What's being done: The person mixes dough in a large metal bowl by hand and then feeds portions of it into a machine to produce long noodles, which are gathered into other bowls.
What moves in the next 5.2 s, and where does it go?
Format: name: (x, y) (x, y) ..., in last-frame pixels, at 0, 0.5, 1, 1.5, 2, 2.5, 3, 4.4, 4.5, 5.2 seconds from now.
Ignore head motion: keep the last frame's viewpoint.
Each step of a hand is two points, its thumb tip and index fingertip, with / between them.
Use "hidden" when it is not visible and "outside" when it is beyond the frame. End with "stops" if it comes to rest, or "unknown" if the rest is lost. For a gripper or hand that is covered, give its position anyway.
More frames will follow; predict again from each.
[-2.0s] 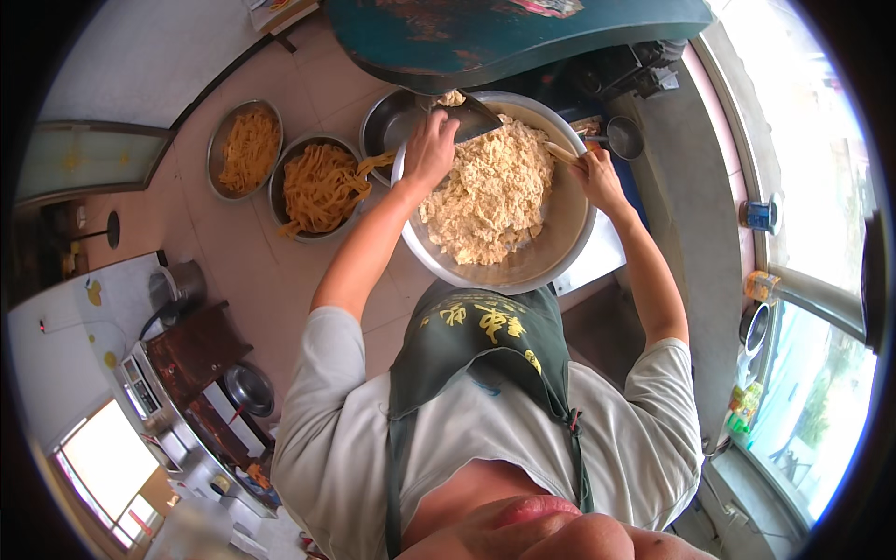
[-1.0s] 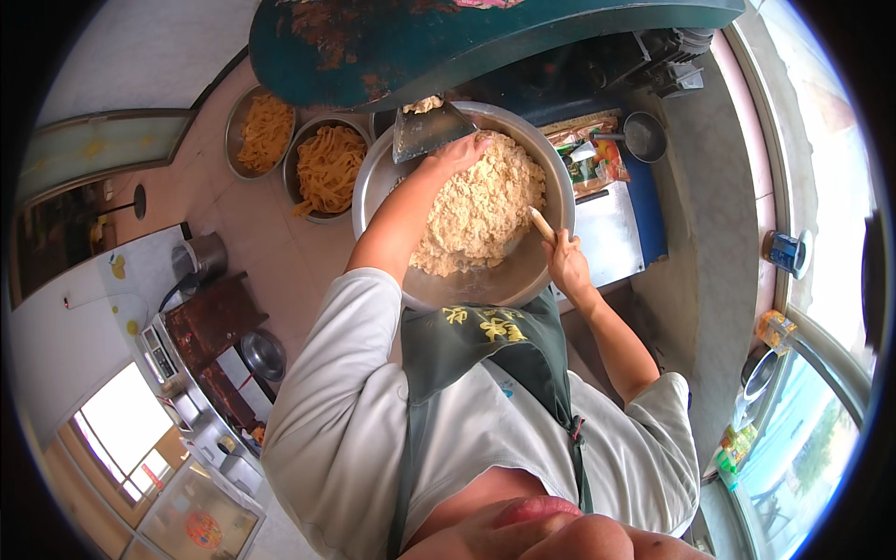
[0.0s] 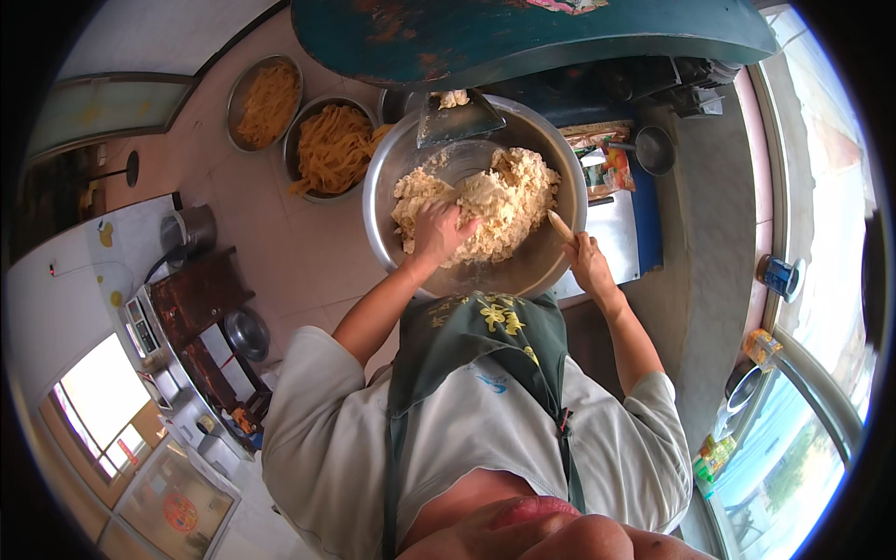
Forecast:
short wooden stick: (561, 228) (529, 172) (506, 163) (471, 103) (470, 94) (455, 93) (480, 103) (467, 93) (466, 93) (459, 93)
left hand: (478, 219)/(456, 220) (463, 198)/(448, 195) (497, 169)/(469, 132) (503, 185)/(496, 157) (449, 220)/(449, 192) (462, 216)/(438, 193) (470, 146)/(449, 123) (459, 196)/(461, 178) (457, 199)/(462, 181) (448, 201)/(434, 192)
right hand: (567, 246)/(577, 240) (541, 189)/(549, 186) (516, 174)/(528, 177) (472, 107)/(493, 112) (466, 99)/(488, 104) (451, 95)/(473, 104) (483, 109)/(505, 119) (467, 102)/(488, 111) (463, 93)/(483, 102) (457, 98)/(479, 106)

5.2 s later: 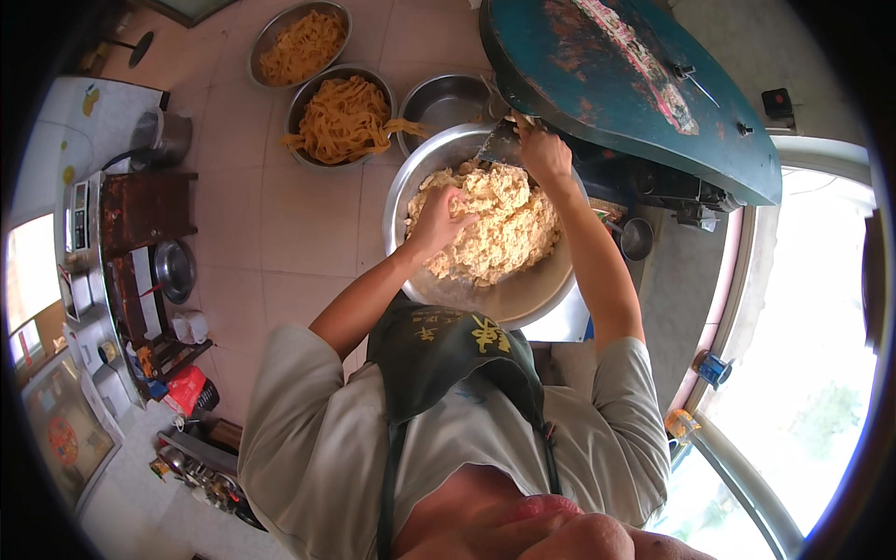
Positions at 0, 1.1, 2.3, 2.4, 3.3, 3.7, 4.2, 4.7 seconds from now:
short wooden stick: (524, 126) (525, 134) (520, 125) (512, 129) (529, 139) (532, 152) (518, 144) (537, 133)
left hand: (470, 214)/(461, 201) (476, 236)/(477, 204) (478, 238)/(494, 204) (481, 227)/(492, 192) (480, 191)/(480, 162) (477, 201)/(479, 187) (467, 225)/(470, 214) (471, 243)/(482, 225)
right hand: (522, 130)/(532, 144) (525, 139)/(537, 149) (519, 135)/(531, 147) (516, 135)/(528, 143) (529, 142)/(542, 157) (536, 156)/(548, 172) (526, 143)/(534, 164) (533, 126)/(541, 141)

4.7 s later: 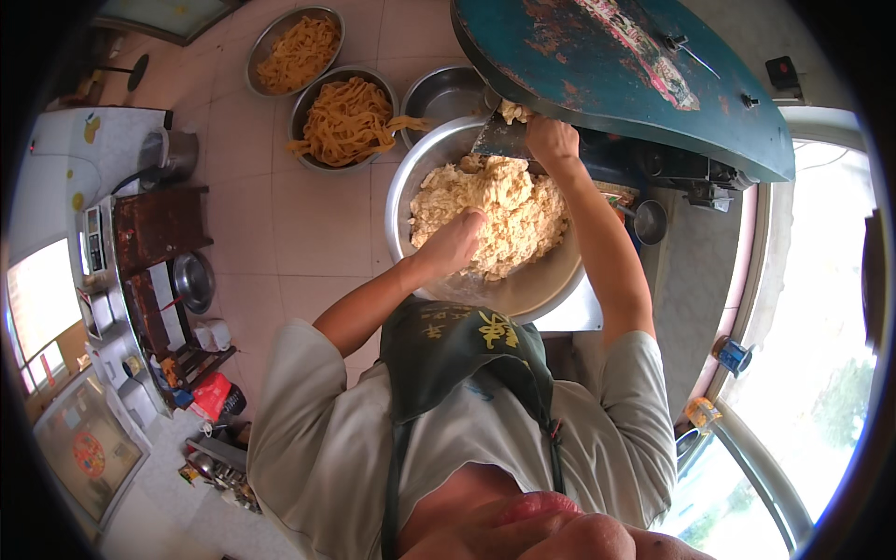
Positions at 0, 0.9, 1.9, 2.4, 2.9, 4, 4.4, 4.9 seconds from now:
left hand: (474, 238)/(484, 220) (490, 209)/(480, 194) (506, 194)/(504, 157) (500, 189)/(503, 188) (468, 220)/(475, 202) (441, 219)/(444, 210) (437, 232)/(445, 215) (439, 227)/(438, 220)
right hand: (527, 113)/(538, 129) (520, 116)/(534, 129) (529, 129)/(542, 134) (525, 137)/(541, 148) (524, 135)/(539, 151) (515, 120)/(530, 130) (521, 118)/(537, 131) (522, 130)/(536, 143)

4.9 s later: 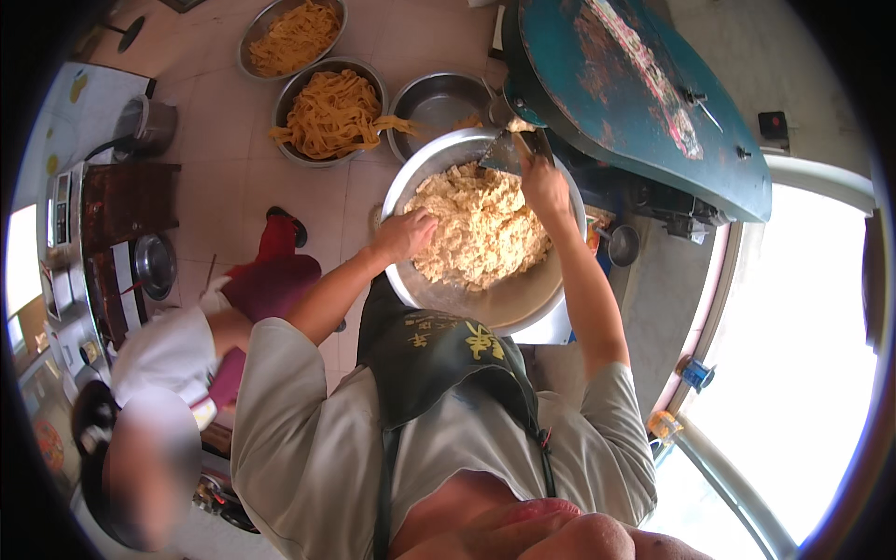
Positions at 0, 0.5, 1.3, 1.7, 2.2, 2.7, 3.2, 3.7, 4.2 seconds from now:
short wooden stick: (524, 148) (522, 135) (529, 134) (519, 135) (543, 194) (523, 258) (519, 259) (531, 259) (540, 147)
left hand: (431, 233)/(431, 226) (429, 235)/(434, 222) (430, 241)/(438, 220) (468, 212)/(474, 193) (479, 204)/(476, 176) (463, 194)/(466, 173) (447, 210)/(454, 199) (442, 240)/(447, 228) (439, 249)/(447, 227)
right hand: (529, 150)/(538, 164) (523, 146)/(533, 162) (525, 135)/(533, 143) (521, 142)/(528, 158) (546, 213)/(550, 221) (525, 276)/(530, 281) (518, 275)/(527, 274) (530, 273)/(539, 273) (540, 152)/(548, 163)

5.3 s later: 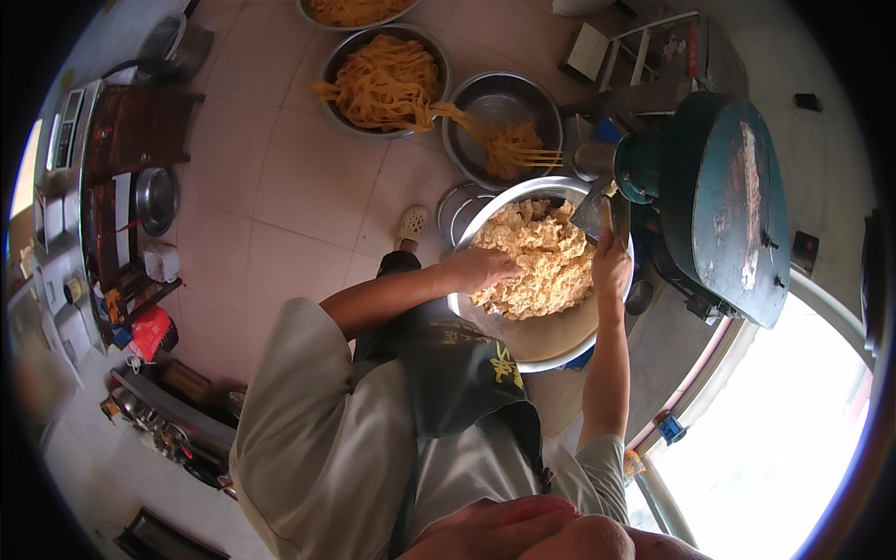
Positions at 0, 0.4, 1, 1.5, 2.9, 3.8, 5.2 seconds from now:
short wooden stick: (606, 216) (603, 206) (613, 226) (606, 218) (607, 202) (595, 194) (574, 305)
crumbly pale yellow dough: (533, 259) (533, 261) (537, 274) (526, 266) (529, 265) (531, 268) (540, 287)
left hand: (502, 280)/(519, 273) (500, 284)/(523, 272) (589, 233)/(603, 209) (543, 242)/(558, 212) (519, 251)/(525, 254) (516, 278)/(541, 264) (574, 231)/(593, 233)
right hand: (608, 226)/(610, 230) (607, 212)/(607, 223) (615, 230)/(614, 234) (607, 233)/(605, 243) (605, 209)/(600, 221) (601, 206)/(597, 204) (559, 312)/(557, 312)

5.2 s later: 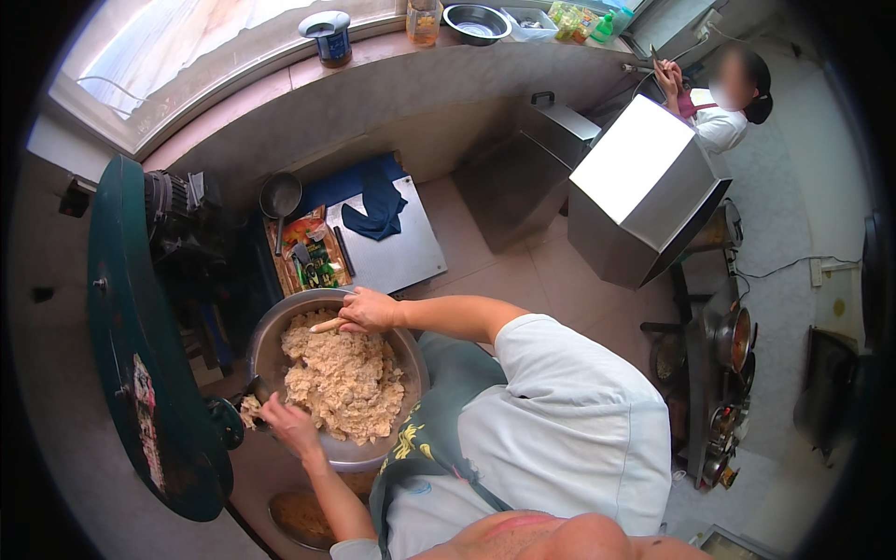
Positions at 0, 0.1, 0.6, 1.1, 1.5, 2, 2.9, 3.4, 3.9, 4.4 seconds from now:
short wooden stick: (328, 325) (325, 326) (326, 326) (318, 329) (275, 400) (267, 400) (352, 346) (359, 351) (262, 399) (253, 399)
left hand: (292, 407)/(277, 392) (304, 385)/(291, 372) (309, 390)/(293, 373) (312, 406)/(303, 400) (332, 421)/(321, 412) (337, 419)/(313, 420) (351, 451)/(343, 436) (340, 434)/(320, 414) (372, 426)/(364, 424) (375, 430)/(362, 425)
right hand: (344, 334)/(347, 323) (342, 335)/(346, 323) (343, 333)/(348, 321) (340, 333)/(339, 323) (283, 396)/(287, 381) (274, 396)/(281, 381) (364, 350)/(374, 342) (360, 353)/(368, 344) (268, 395)/(279, 386) (258, 400)/(265, 388)

